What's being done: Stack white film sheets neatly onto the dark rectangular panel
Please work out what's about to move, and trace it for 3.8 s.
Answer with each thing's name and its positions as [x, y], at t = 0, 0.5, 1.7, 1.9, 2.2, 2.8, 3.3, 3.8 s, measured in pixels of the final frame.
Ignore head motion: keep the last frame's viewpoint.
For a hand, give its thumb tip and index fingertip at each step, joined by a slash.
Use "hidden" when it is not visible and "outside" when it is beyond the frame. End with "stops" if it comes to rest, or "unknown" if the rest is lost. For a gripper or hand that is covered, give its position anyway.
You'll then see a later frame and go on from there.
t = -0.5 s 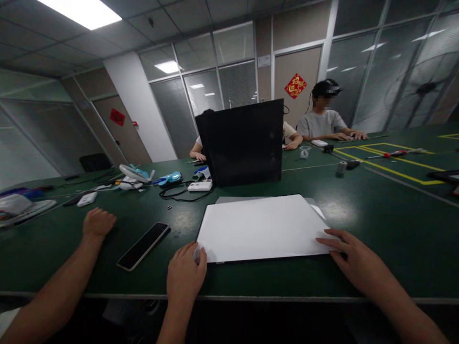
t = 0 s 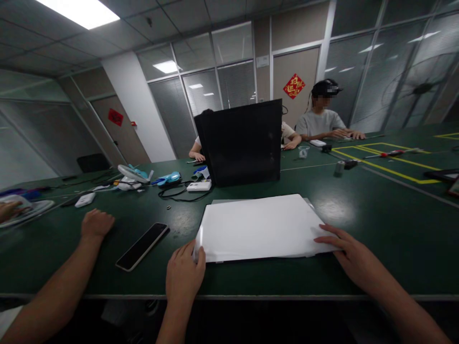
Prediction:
right hand: [335, 249]/[316, 241] [331, 246]/[316, 238] [324, 242]/[325, 230] [328, 240]/[329, 233] [329, 241]/[331, 233] [327, 241]/[328, 234] [329, 242]/[335, 229] [325, 254]/[329, 227]

